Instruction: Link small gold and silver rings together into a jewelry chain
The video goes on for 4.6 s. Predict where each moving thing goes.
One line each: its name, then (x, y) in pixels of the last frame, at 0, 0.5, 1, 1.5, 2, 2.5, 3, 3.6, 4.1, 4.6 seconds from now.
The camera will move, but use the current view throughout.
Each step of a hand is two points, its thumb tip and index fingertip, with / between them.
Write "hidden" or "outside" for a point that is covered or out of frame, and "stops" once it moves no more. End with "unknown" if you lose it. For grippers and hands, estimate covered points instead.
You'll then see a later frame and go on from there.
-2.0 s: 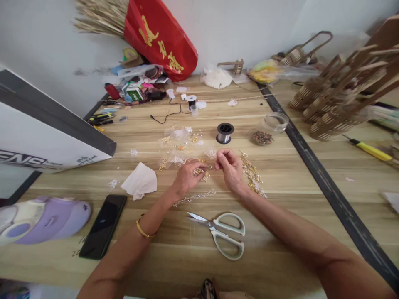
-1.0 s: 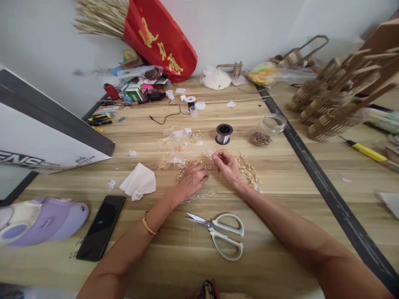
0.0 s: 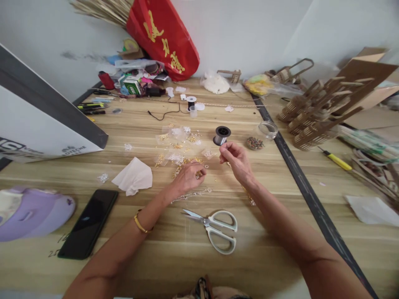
thin clear beading line: (219, 150) (223, 154) (228, 163) (229, 164) (239, 159) (238, 157) (238, 157) (237, 156) (224, 167) (190, 179)
tiny silver ring bead: hidden hidden hidden hidden hidden hidden hidden (221, 155) (197, 173) (186, 180)
left hand: (203, 175)/(205, 177) (202, 177)/(206, 178) (202, 177)/(208, 176) (196, 178)/(201, 179) (208, 159)/(210, 161) (215, 154)/(214, 157) (215, 154)/(214, 158) (216, 156)/(216, 159) (199, 173)/(199, 176) (186, 181)/(187, 181)
right hand: (222, 149)/(222, 152) (226, 153)/(226, 157) (230, 162)/(230, 164) (231, 164)/(230, 167) (242, 158)/(241, 161) (239, 159)/(238, 161) (240, 158)/(238, 160) (240, 157)/(238, 160) (225, 169)/(224, 172) (191, 181)/(191, 184)

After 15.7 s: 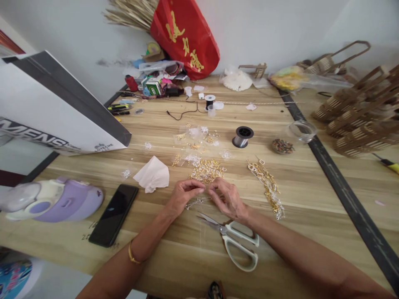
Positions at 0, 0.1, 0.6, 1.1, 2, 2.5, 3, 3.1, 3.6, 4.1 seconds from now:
right hand: (211, 193)/(209, 194) (211, 193)/(209, 194) (210, 193)/(208, 193) (210, 193)/(207, 193) (213, 194)/(214, 193) (210, 197)/(209, 190) (209, 191)/(206, 191) (210, 190)/(206, 189) (209, 193)/(206, 193) (217, 186)/(210, 185)

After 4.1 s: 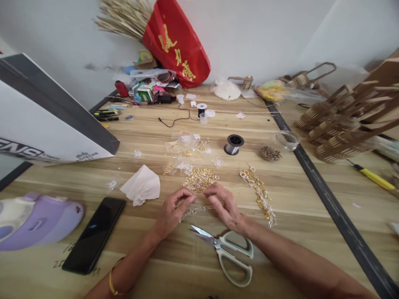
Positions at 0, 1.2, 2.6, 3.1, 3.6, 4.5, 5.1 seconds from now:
thin clear beading line: (200, 195) (198, 197) (198, 207) (198, 206) (196, 204) (209, 179) (235, 167)
left hand: (193, 197)/(194, 203) (181, 192)/(183, 199) (197, 208)/(197, 211) (196, 207)/(197, 209) (195, 205)/(194, 208) (185, 190)/(184, 192) (203, 197)/(205, 198)
right hand: (210, 197)/(203, 197) (212, 196)/(216, 201) (201, 211)/(198, 213) (201, 209)/(198, 210) (201, 208)/(196, 209) (235, 169)/(234, 172) (239, 167)/(238, 171)

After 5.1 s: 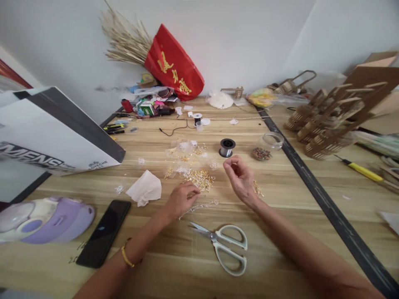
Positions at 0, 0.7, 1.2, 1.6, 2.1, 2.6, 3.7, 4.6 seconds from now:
thin clear beading line: (223, 164) (215, 171) (212, 177) stops
left hand: (199, 194)/(201, 196) (201, 196)/(203, 197) (196, 192)/(199, 194) (193, 190)/(197, 192) (190, 190)/(195, 189) (187, 183)/(189, 183) (181, 185)/(185, 186) (183, 186)/(184, 187)
right hand: (226, 165)/(226, 168) (217, 173)/(216, 175) (214, 178)/(214, 178) (213, 181)/(211, 181) stops

